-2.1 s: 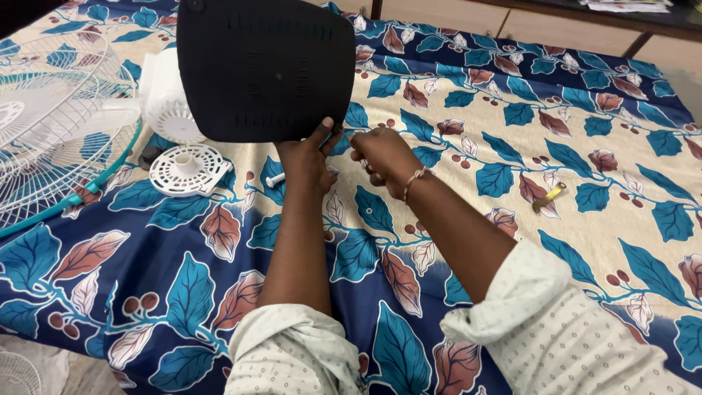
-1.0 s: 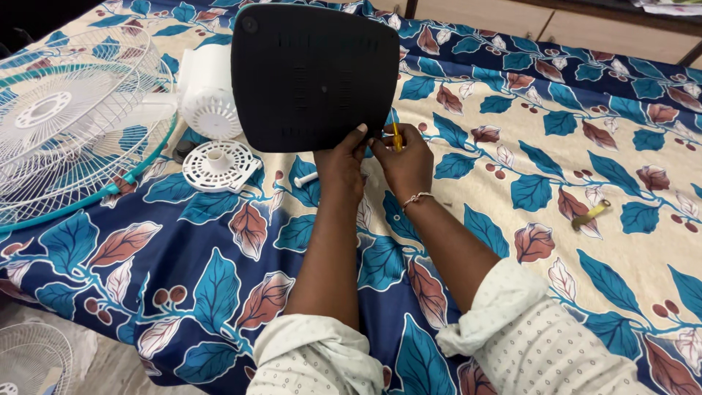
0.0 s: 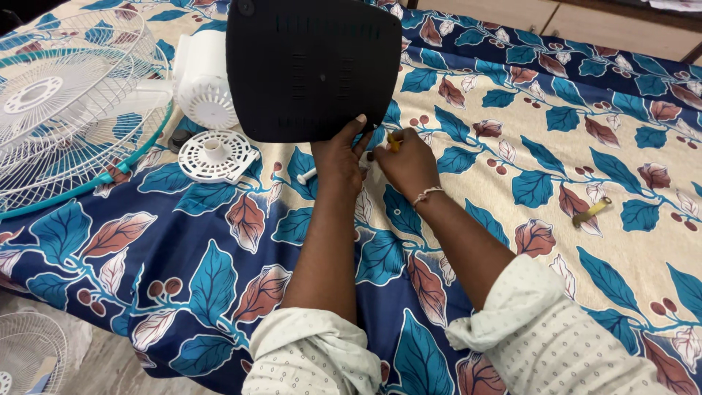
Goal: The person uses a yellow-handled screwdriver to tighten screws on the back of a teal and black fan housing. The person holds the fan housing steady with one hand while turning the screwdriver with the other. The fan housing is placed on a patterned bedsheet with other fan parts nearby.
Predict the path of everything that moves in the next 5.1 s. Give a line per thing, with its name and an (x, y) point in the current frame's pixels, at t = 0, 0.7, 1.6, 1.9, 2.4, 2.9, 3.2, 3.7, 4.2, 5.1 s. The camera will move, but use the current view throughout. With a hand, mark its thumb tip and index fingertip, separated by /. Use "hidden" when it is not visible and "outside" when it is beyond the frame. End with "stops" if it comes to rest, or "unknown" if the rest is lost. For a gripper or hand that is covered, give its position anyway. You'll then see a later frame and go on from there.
yellow-handled screwdriver: (393, 142) (384, 146) (389, 145) (388, 145) (388, 145) (388, 147) (386, 135) (389, 148) (390, 148) (395, 127)
right hand: (377, 149)/(396, 138) (393, 150)/(381, 152) (401, 144)/(376, 144) (400, 145)/(374, 144) (399, 147)/(374, 145) (395, 148)/(380, 146) (399, 158)/(390, 137) (385, 158)/(384, 155) (385, 158)/(386, 140) (372, 127)/(388, 134)

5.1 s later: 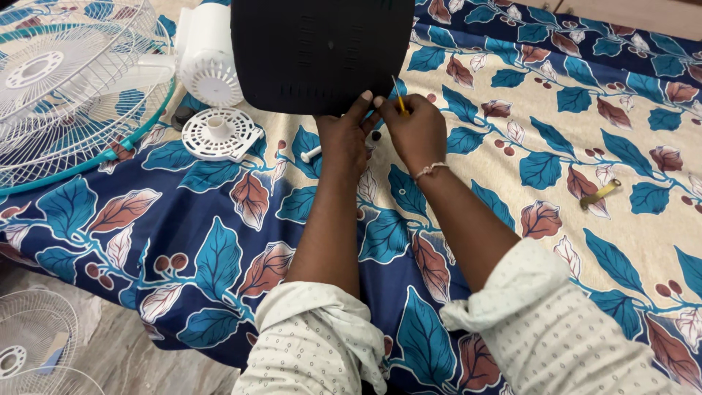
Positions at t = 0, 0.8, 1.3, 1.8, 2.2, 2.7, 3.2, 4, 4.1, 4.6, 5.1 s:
teal and black fan housing: (321, 46) (336, 53) (351, 53) (353, 60) (339, 76) stops
yellow-handled screwdriver: (401, 104) (409, 106) (394, 124) (393, 127) (431, 121) (440, 115) (446, 116) (441, 117) (438, 118) (441, 113) (424, 111)
left hand: (369, 95)/(337, 85) (375, 103)/(362, 104) (371, 110)/(373, 124) (365, 116)/(374, 127) (381, 115)/(395, 121) (404, 121)/(407, 120) (403, 122)/(406, 119) (407, 124)/(406, 121) (407, 122)/(408, 119) (384, 114)/(395, 123) (377, 116)/(392, 119)
right hand: (378, 104)/(394, 112) (392, 115)/(394, 106) (388, 132)/(388, 126) (383, 139)/(386, 131) (412, 132)/(412, 125) (418, 122)/(414, 121) (424, 117)/(422, 117) (413, 125)/(415, 121) (416, 123)/(413, 113) (419, 116)/(413, 111) (402, 117)/(397, 110)

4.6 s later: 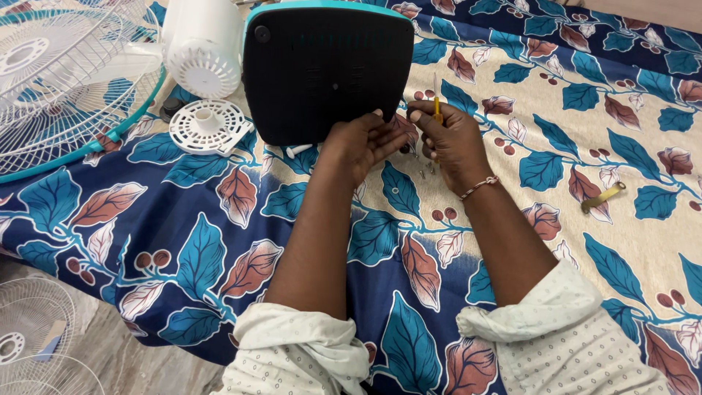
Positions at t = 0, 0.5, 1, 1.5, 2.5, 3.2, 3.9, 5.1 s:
teal and black fan housing: (327, 75) (330, 73) (326, 76) (306, 55) (304, 40) (303, 42) (302, 41) (307, 44)
yellow-handled screwdriver: (437, 111) (419, 109) (412, 90) (407, 68) (411, 106) (411, 101) (413, 105) (411, 108)
left hand: (378, 111)/(390, 119) (371, 112)/(388, 116) (372, 115)/(388, 117) (356, 91)/(332, 86) (357, 76)/(337, 74) (357, 77)/(334, 76) (354, 76)/(334, 76) (358, 81)/(330, 80)
right hand: (414, 114)/(408, 108) (396, 115)/(392, 107) (389, 97)/(388, 91) (381, 73)/(381, 68) (386, 101)/(387, 96) (390, 96)/(385, 92) (393, 104)/(387, 95) (379, 106)/(381, 106)

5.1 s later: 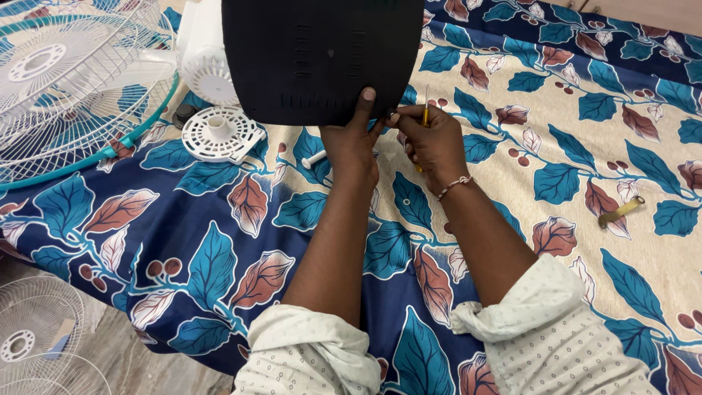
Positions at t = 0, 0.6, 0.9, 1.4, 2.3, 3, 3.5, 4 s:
teal and black fan housing: (321, 53) (326, 49) (329, 47) (320, 39) (309, 26) (307, 22) stops
yellow-handled screwdriver: (426, 118) (428, 113) (426, 117) (411, 110) (416, 122) (414, 130) (404, 127) (402, 124)
left hand: (373, 91)/(343, 89) (396, 104)/(352, 84) (398, 104)/(356, 81) (389, 102)/(348, 81) (382, 105)/(338, 77) (379, 107)/(334, 76) stops
right hand: (393, 116)/(394, 116) (403, 110)/(401, 114) (398, 104)/(398, 112) (396, 109)/(393, 100) (407, 127)/(406, 107) (407, 130)/(400, 122) (406, 126)/(400, 120) (411, 125)/(397, 120)

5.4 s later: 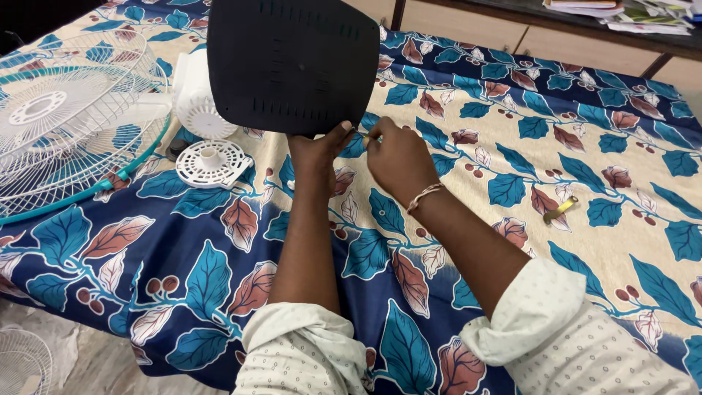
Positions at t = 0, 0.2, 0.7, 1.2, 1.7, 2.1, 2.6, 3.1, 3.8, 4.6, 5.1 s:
teal and black fan housing: (293, 65) (297, 67) (302, 69) (292, 70) (298, 66) (305, 70) (311, 73) (299, 70) (309, 62) (311, 68) (330, 69)
yellow-handled screwdriver: (365, 135) (366, 136) (368, 135) (378, 138) (373, 137) (365, 128) (371, 138) (366, 129) (368, 134) (375, 139) (391, 141)
left hand: (349, 124)/(318, 105) (350, 124)/(320, 105) (352, 127)/(322, 109) (348, 124)/(314, 107) (349, 120)/(317, 105) (351, 125)/(318, 108) (354, 127)/(317, 110) (350, 124)/(315, 107) (351, 126)/(319, 109) (352, 125)/(323, 111) (362, 134)/(325, 116)
right hand: (371, 138)/(373, 134) (369, 139)/(373, 146) (370, 139)/(381, 149) (375, 143)/(382, 137) (377, 137)/(373, 147) (382, 143)/(376, 132) (371, 136)/(373, 150) (373, 147)/(374, 129) (371, 133)/(373, 150) (370, 141)/(375, 142) (387, 153)/(387, 161)

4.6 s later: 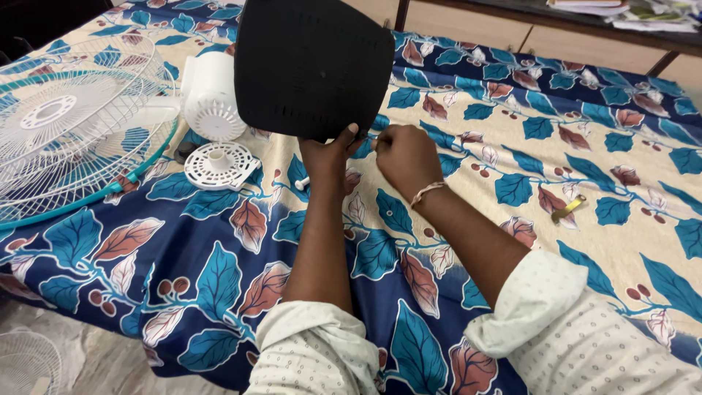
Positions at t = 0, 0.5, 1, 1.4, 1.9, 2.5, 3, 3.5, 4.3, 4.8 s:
teal and black fan housing: (314, 69) (333, 70) (335, 81) (337, 79) (336, 77) (340, 90) (317, 104) (355, 100) (365, 95) (357, 110)
yellow-handled screwdriver: (378, 138) (394, 141) (406, 144) (392, 143) (397, 135) (411, 133) (408, 137) (410, 136) (428, 142) (432, 155)
left hand: (355, 125)/(326, 112) (365, 134)/(328, 117) (363, 142)/(346, 130) (361, 140)/(334, 123) (362, 133)/(339, 119) (355, 144)/(347, 143) (342, 145)/(329, 140) (361, 147)/(360, 143) (357, 138)/(365, 149) (356, 143)/(380, 149)
right hand: (373, 141)/(379, 142) (390, 153)/(391, 161) (397, 149)/(402, 152) (372, 153)/(385, 147) (383, 142)/(390, 136) (400, 137)/(401, 133) (396, 139)/(397, 136) (395, 141)/(400, 123) (430, 148)/(430, 139) (434, 155)/(432, 148)

